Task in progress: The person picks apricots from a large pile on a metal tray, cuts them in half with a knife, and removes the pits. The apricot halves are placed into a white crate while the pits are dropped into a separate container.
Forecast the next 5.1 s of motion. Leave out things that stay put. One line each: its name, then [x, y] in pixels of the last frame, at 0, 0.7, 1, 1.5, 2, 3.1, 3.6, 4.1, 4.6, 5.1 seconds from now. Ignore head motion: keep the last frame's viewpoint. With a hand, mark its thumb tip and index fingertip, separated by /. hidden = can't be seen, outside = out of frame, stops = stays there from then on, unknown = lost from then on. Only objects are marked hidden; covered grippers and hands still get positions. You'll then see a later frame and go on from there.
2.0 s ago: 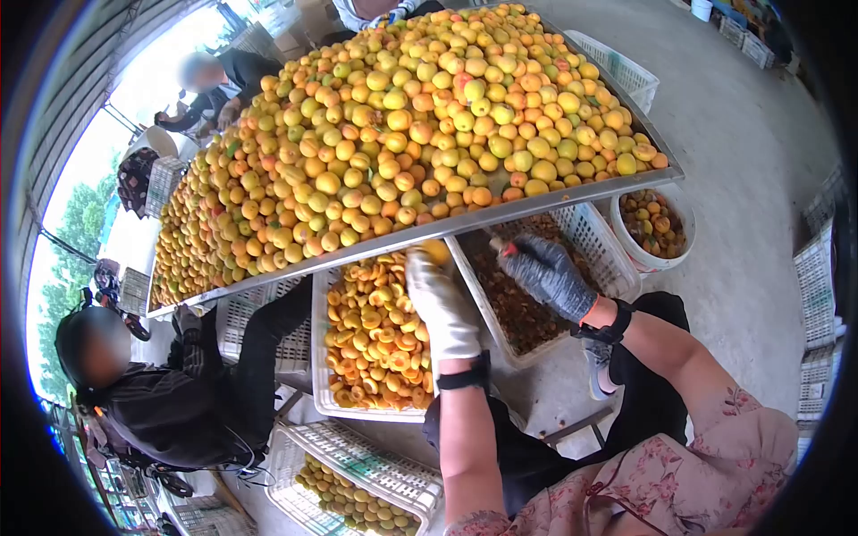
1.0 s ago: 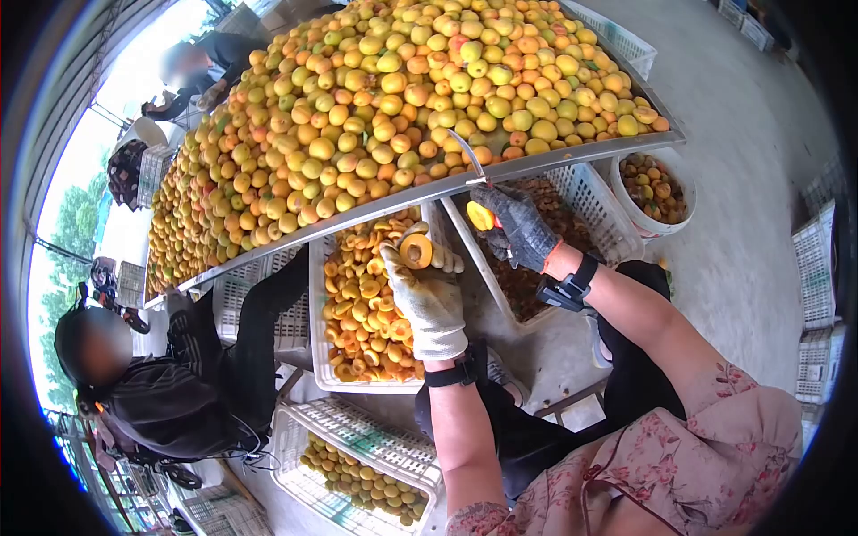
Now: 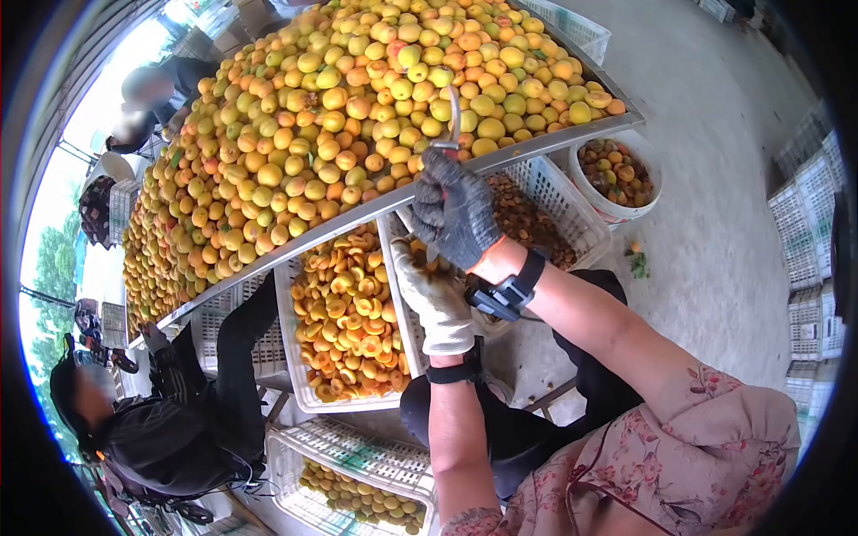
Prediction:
red-handled curved knife: [449, 150] [483, 127] [482, 129] [479, 134] [487, 132] [420, 110] [533, 84] [528, 86] [498, 37] [576, 19]
orange apricot: [421, 251] [435, 230] [433, 232] [437, 235] hidden hidden hidden hidden hidden hidden
yellow-green apricot: hidden hidden hidden hidden hidden hidden [499, 91] [498, 90] [487, 58] [549, 13]
yellow-green apricot: hidden hidden hidden hidden hidden hidden [411, 51] [425, 60] [436, 66] [522, 9]
small green apricot: hidden hidden hidden hidden hidden hidden [452, 71] [452, 71] [464, 54] [513, 18]
left hand: [398, 250]/[425, 226] [407, 241]/[432, 218] [406, 234]/[424, 210] [410, 230]/[429, 215] [478, 246]/[484, 244] [355, 211]/[339, 208] [427, 61]/[392, 57] [433, 67]/[400, 58] [447, 79]/[423, 67] [535, 17]/[520, 1]
right hand: [431, 152]/[432, 172] [462, 132]/[464, 148] [454, 132]/[454, 144] [456, 136]/[461, 153] [475, 129]/[483, 153] [438, 112]/[437, 109] [507, 92]/[502, 85] [508, 91]/[500, 88] [479, 38]/[477, 47] [560, 16]/[547, 17]

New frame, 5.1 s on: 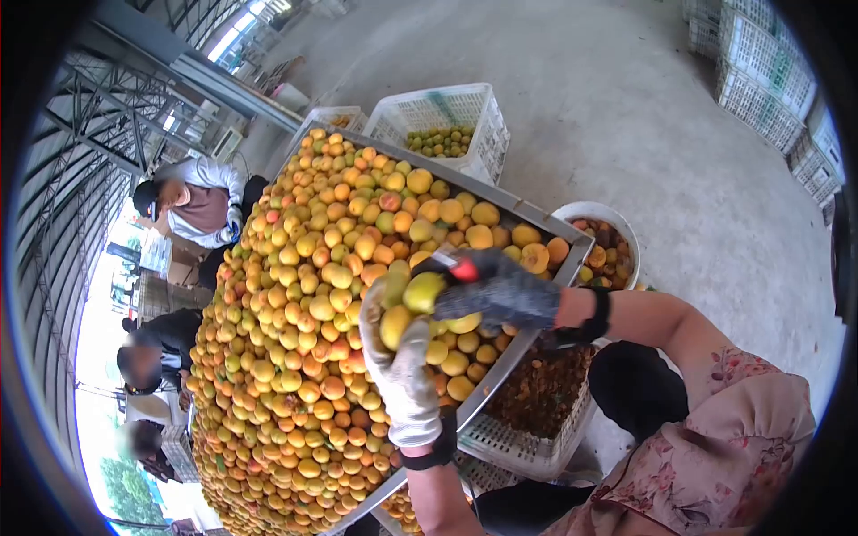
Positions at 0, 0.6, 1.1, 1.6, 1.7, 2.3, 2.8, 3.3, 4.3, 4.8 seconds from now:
red-handled curved knife: [459, 267] [488, 119] [462, 150] [474, 165] [493, 166] [494, 144] [417, 259] [449, 262] [358, 370] [355, 369]
white crate of green apricots: [440, 134] [440, 134] [447, 129] [448, 142] [452, 148] [473, 162] stops
left hand: [415, 327]/[385, 287] [534, 338]/[496, 312] [519, 339]/[485, 323] [520, 331]/[486, 315] [521, 331]/[488, 318] [514, 334]/[489, 322] [420, 396]/[401, 388] [405, 343]/[400, 341] [388, 460]/[385, 450] [389, 477]/[386, 467]
right hand: [439, 305]/[425, 281] [489, 125]/[494, 126] [471, 150]/[466, 149] [482, 161]/[479, 161] [499, 162]/[494, 163] [487, 161]/[479, 159] [425, 276]/[435, 267] [450, 295]/[450, 274] [363, 368]/[363, 360] [358, 362]/[357, 353]

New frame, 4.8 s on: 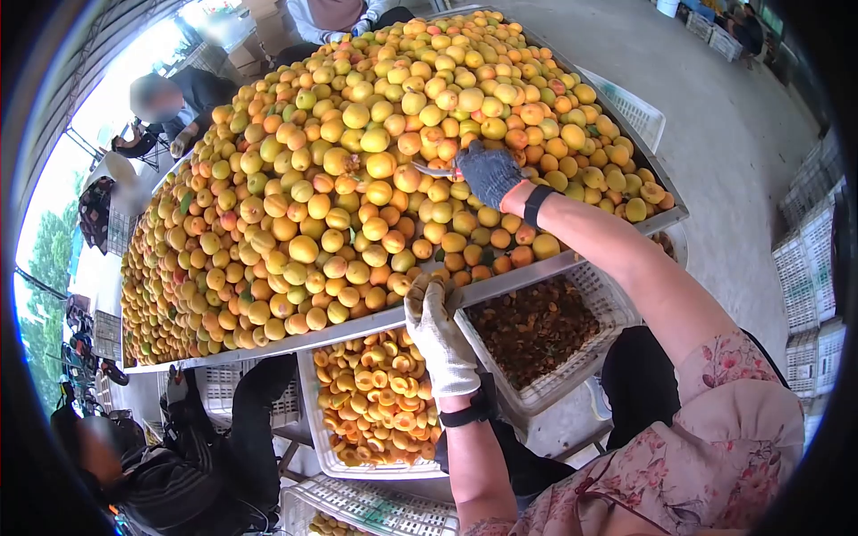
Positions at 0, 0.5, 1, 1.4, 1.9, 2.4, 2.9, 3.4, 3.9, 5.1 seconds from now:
red-handled curved knife: [453, 173] [677, 190] [554, 183] [474, 195] [475, 187] [476, 182] [686, 81] [554, 130] [441, 182] [441, 219]
blemished orange apricot: [469, 145] [659, 192] hidden hidden hidden hidden hidden hidden hidden hidden
handful of yellow-green apricots: hidden hidden hidden hidden [478, 223] [469, 209] [656, 74] hidden hidden hidden
left hand: [436, 290]/[437, 279] [447, 284]/[437, 273] [462, 259]/[460, 251] [481, 241]/[472, 218] [484, 242]/[461, 227] [485, 229]/[461, 204] [665, 105]/[634, 81] [476, 200]/[450, 187] [466, 225]/[434, 210] [403, 247]/[421, 238]
right hand: [465, 168]/[469, 160] [663, 196]/[675, 178] [556, 195]/[551, 187] [489, 196]/[492, 195] [492, 210]/[497, 205] [496, 209]/[484, 200] [677, 91]/[670, 87] [555, 151]/[548, 140] [445, 187]/[448, 185] [430, 234]/[432, 242]

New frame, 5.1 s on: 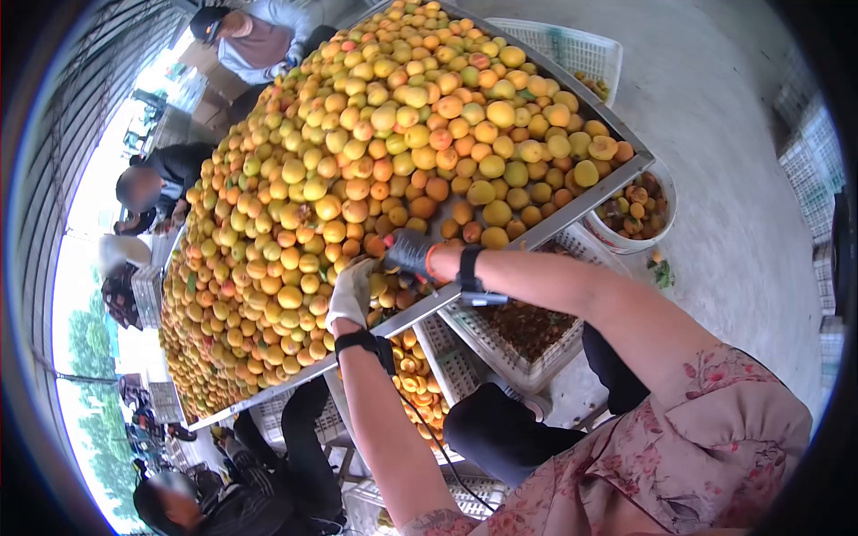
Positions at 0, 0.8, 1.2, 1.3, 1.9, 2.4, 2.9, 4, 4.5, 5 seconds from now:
red-handled curved knife: [389, 241] [607, 26] [561, 102] [538, 158] [431, 193] [427, 241] [447, 323] [454, 374] [442, 367] [446, 352]
handful of yellow-green apricots: [379, 281] [575, 27] hidden hidden hidden hidden hidden hidden hidden hidden
orange-red apricot: hidden hidden hidden hidden hidden [416, 281] [377, 391] [404, 368] [405, 361] [416, 352]
left hand: [364, 275]/[378, 262] [560, 32]/[553, 16] [418, 202]/[402, 190] [448, 230]/[426, 220] [422, 307]/[412, 293] [393, 363]/[407, 331] [380, 407]/[356, 374] [413, 381]/[394, 356] [398, 367]/[412, 352] [403, 358]/[404, 339]
right hand: [381, 259]/[388, 263] [583, 18]/[575, 17] [565, 123]/[561, 121] [547, 170]/[545, 162] [447, 201]/[446, 197] [431, 288]/[414, 266] [457, 347]/[449, 311] [468, 386]/[460, 369] [447, 376]/[452, 359] [453, 362]/[451, 345]

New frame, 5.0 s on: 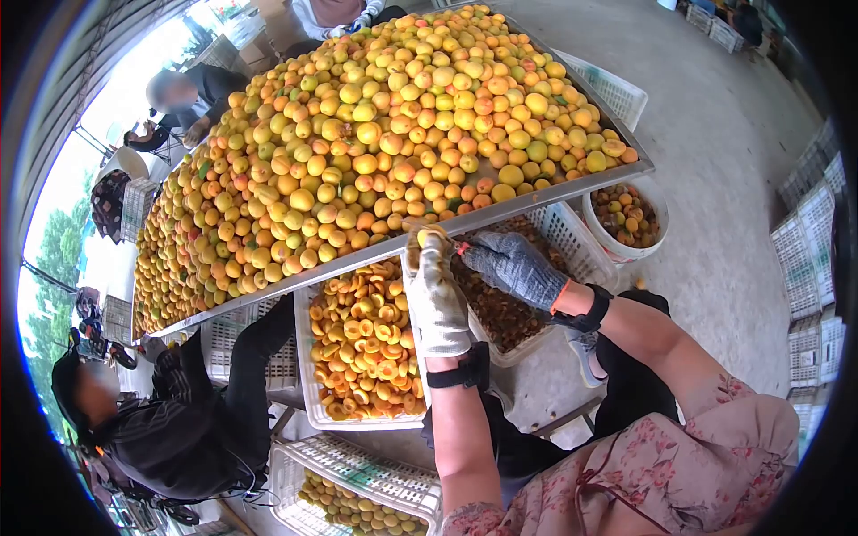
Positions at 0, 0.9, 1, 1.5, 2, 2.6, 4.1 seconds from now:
red-handled curved knife: [459, 248] [480, 253] [475, 218] [468, 217] [480, 211] [425, 178] [520, 151]
orange-red apricot: [432, 239] [394, 253] [457, 240] [463, 252] [468, 263] [381, 301] [476, 254]
left hand: [419, 238]/[423, 226] [380, 252]/[408, 249] [442, 240]/[451, 238] [447, 242]/[445, 233] [448, 252]/[473, 258] [347, 294]/[386, 286] [443, 236]/[474, 243]
right hand: [465, 255]/[462, 248] [481, 263]/[478, 260] [481, 229]/[474, 235] [460, 229]/[476, 232] [472, 222]/[469, 223] [404, 190]/[410, 216] [492, 160]/[494, 181]

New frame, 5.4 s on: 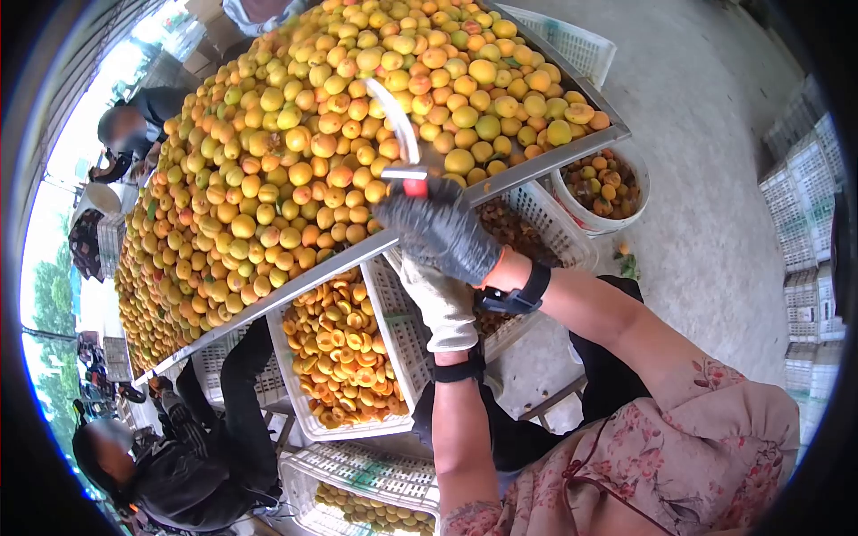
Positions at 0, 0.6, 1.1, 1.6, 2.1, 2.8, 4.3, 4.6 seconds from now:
red-handled curved knife: [413, 180] [478, 126] [431, 156] [409, 162] [441, 153] [403, 268] [416, 279] [414, 269]
yellow apricot: hidden hidden hidden hidden hidden [342, 286] [378, 267] [379, 260]
left hand: [410, 248]/[418, 231] [367, 255]/[401, 264] [314, 314]/[284, 311] [338, 306]/[313, 300] [381, 275]/[373, 258] [339, 310]/[322, 261] [346, 270]/[380, 249] [342, 276]/[372, 248]
right hand: [394, 206]/[394, 196] [458, 150]/[465, 151] [446, 159]/[439, 146] [424, 171]/[417, 161] [463, 157]/[454, 149] [411, 289]/[403, 251] [424, 290]/[425, 272] [422, 284]/[425, 267]

